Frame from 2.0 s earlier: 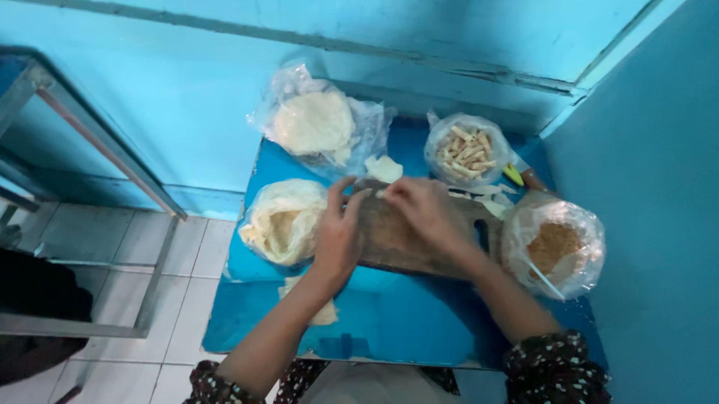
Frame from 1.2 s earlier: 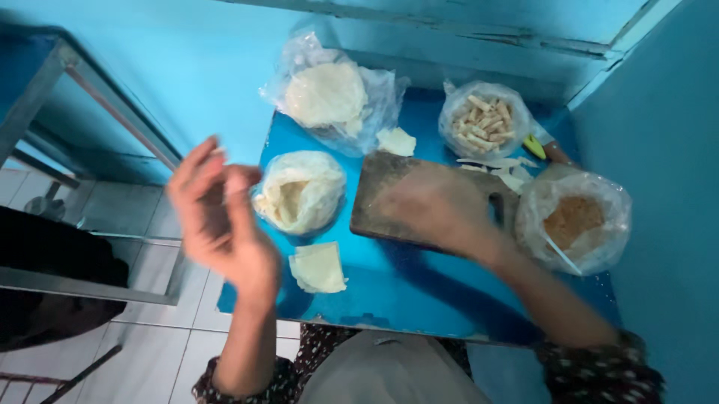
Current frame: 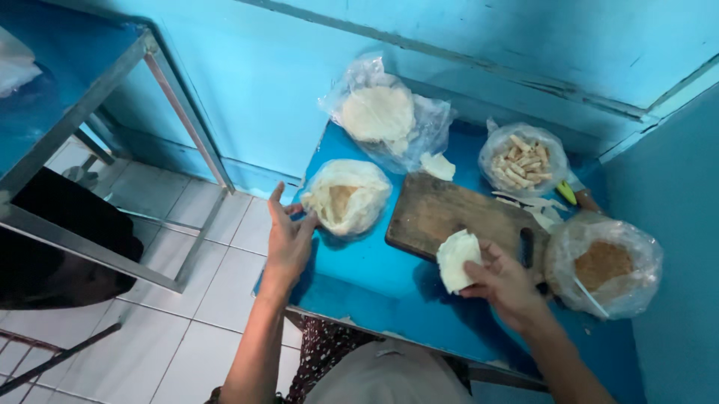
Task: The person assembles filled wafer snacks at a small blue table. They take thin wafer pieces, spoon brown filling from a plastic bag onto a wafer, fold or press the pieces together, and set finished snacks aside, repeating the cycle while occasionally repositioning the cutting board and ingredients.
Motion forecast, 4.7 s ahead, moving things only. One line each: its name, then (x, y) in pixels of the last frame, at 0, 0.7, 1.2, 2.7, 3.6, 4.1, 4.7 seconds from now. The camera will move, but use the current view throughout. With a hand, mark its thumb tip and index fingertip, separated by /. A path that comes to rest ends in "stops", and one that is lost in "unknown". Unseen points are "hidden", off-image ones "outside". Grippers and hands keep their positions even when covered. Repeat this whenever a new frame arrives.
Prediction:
wooden cutting board: (466, 228) (466, 228) (466, 228) (460, 235) (456, 179) (447, 98) (428, 143)
small stack of thin wafer pieces: (458, 260) (356, 249) (317, 260) (581, 300) (508, 250) (401, 250) (473, 212)
left hand: (309, 213)/(273, 187) (335, 200)/(314, 165) (287, 203)/(281, 183) (544, 299)/(538, 272) (524, 156)/(515, 126) (505, 99)/(512, 21) (445, 161)/(457, 112)
right hand: (469, 263)/(463, 247) (381, 268)/(368, 256) (332, 268)/(319, 260) (627, 311)/(617, 300) (550, 249)/(536, 240) (432, 260)/(414, 259) (491, 212)/(474, 207)

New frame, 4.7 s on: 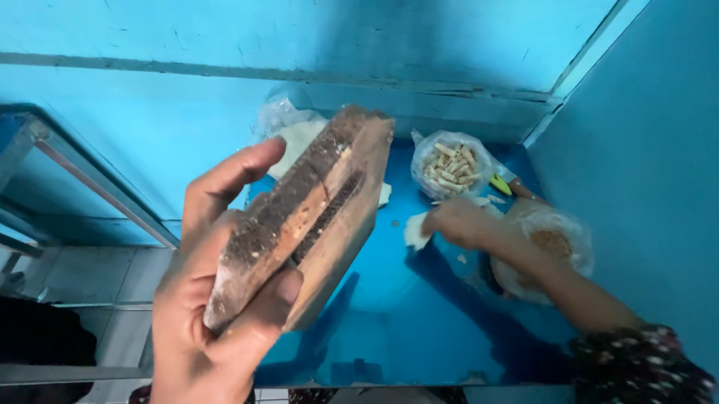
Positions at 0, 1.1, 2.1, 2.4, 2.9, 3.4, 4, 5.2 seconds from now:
wooden cutting board: (315, 219) (386, 196) (413, 260) (401, 272) (411, 259) (407, 248) (411, 284) (403, 254)
small stack of thin wafer pieces: (418, 231) (457, 259) (495, 363) (572, 354) (512, 349) (506, 346) (500, 343) (458, 301)
left hand: (297, 280)/(306, 210) (386, 253)/(379, 247) (483, 312)/(482, 287) (469, 325)/(467, 302) (474, 306)/(479, 285) (480, 293)/(475, 256) (423, 320)/(443, 285) (433, 275)/(444, 231)
right hand: (433, 230)/(414, 230) (481, 257)/(458, 258) (524, 380)/(503, 366) (602, 377)/(584, 357) (535, 363)/(525, 350) (478, 291)/(479, 280) (512, 331)/(501, 309) (475, 295)/(463, 282)

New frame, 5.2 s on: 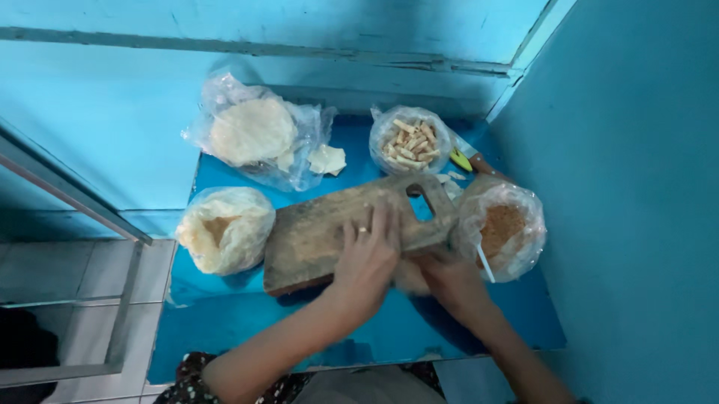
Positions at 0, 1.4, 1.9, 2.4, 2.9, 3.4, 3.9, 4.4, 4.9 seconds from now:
small stack of thin wafer pieces: (411, 277) (381, 230) (308, 241) (321, 254) (315, 271) (299, 257) (295, 265) (296, 271) (263, 287)
left hand: (381, 252)/(390, 207) (363, 255)/(348, 215) (283, 236)/(317, 232) (306, 255)/(316, 255) (290, 272)/(297, 277) (293, 266)/(302, 251) (300, 267)/(299, 252) (309, 274)/(299, 259) (268, 289)/(255, 271)
right hand: (427, 271)/(415, 258) (398, 216)/(389, 210) (321, 269)/(309, 247) (341, 237)/(335, 237) (345, 252)/(340, 252) (320, 292)/(319, 283) (329, 271)/(323, 261) (338, 273)/(331, 264) (326, 210)/(319, 200)

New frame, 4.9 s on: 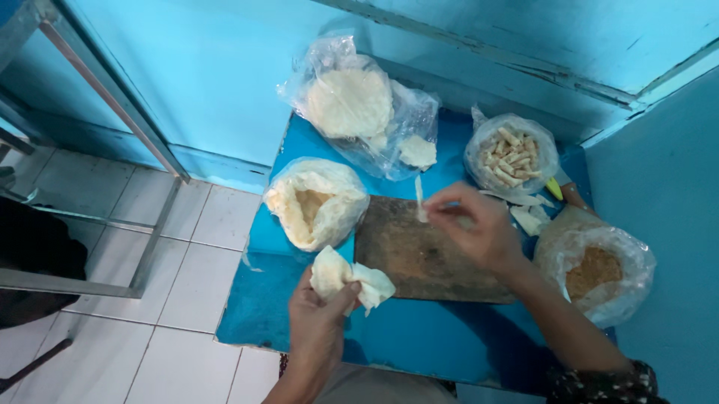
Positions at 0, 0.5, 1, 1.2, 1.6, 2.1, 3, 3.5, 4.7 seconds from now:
small stack of thin wafer pieces: (348, 279) (331, 283) (325, 287) (331, 294) (326, 301) (329, 286) (356, 280) (369, 280) (316, 280)
triangular wafer piece: (420, 199) (394, 246) (388, 237) (388, 237) (383, 235) (382, 213) (388, 221) stops
thin torn wafer piece: hidden hidden hidden hidden hidden hidden hidden (399, 284) (376, 244)
left hand: (355, 284)/(341, 261) (334, 286)/(321, 266) (329, 292)/(316, 269) (334, 298)/(321, 273) (332, 305)/(320, 279) (335, 290)/(326, 264) (379, 291)/(364, 261) (389, 292)/(373, 265) (331, 289)/(316, 262)
right hand: (437, 218)/(432, 206) (420, 247)/(410, 238) (405, 295)/(422, 238) (395, 299)/(412, 240) (417, 256)/(405, 240) (406, 220)/(400, 205) (401, 289)/(399, 271) (414, 287)/(407, 271) (400, 266)/(388, 255)

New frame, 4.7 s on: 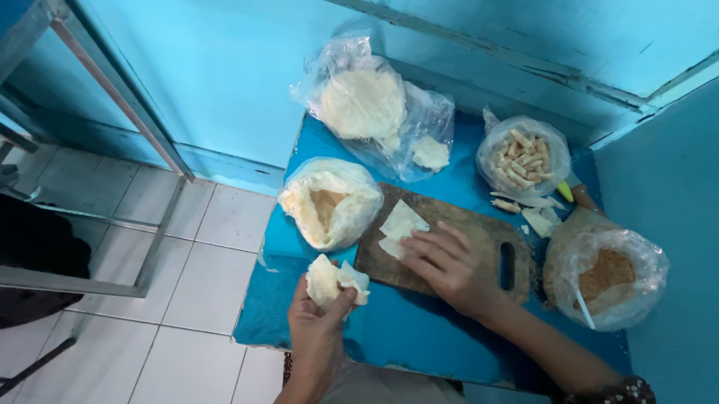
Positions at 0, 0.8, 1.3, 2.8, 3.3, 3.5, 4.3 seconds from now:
small stack of thin wafer pieces: (335, 282) (373, 289) (411, 302) (435, 324) stops
thin torn wafer piece: (395, 246) (405, 255) (420, 256) stops
broad thin wafer piece: hidden hidden (471, 291) (429, 349) stops
left hand: (350, 290)/(334, 264) (385, 303)/(373, 271) (411, 323)/(411, 301) (401, 266)/(395, 259) (402, 278)/(408, 255) (404, 277)/(406, 249) (403, 297)/(405, 267)
right hand: (420, 268)/(408, 257) (435, 271)/(432, 264) (491, 299)/(483, 272) (431, 275)/(427, 226) (421, 273)/(423, 259) (440, 252)/(436, 233) (374, 217)/(343, 222)

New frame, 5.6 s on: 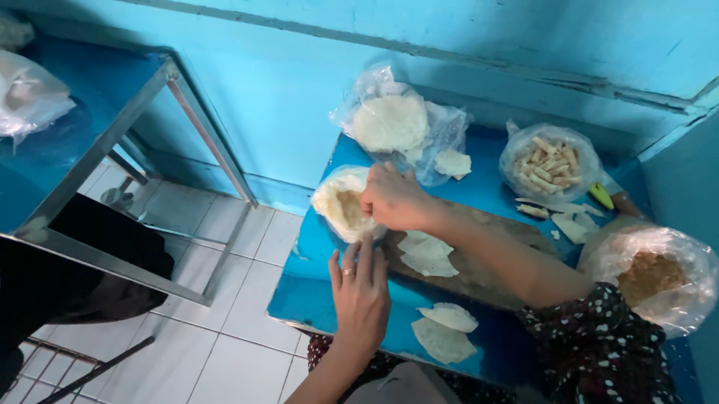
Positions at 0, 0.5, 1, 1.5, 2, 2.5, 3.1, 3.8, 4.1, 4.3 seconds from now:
left hand: (378, 272)/(374, 249) (382, 275)/(377, 253) (386, 270)/(379, 252) (419, 261)/(417, 241) (412, 273)/(409, 262) (412, 259)/(413, 238) (406, 262)/(411, 238) (408, 263)/(413, 242) (407, 257)/(411, 238) (407, 256)/(410, 240)
right hand: (374, 211)/(370, 217) (378, 206)/(375, 205) (378, 194)/(359, 207) (473, 241)/(442, 232) (469, 247)/(446, 223) (460, 243)/(431, 236) (447, 233)/(422, 204) (449, 242)/(424, 206) (471, 240)/(435, 221) (462, 275)/(423, 257)

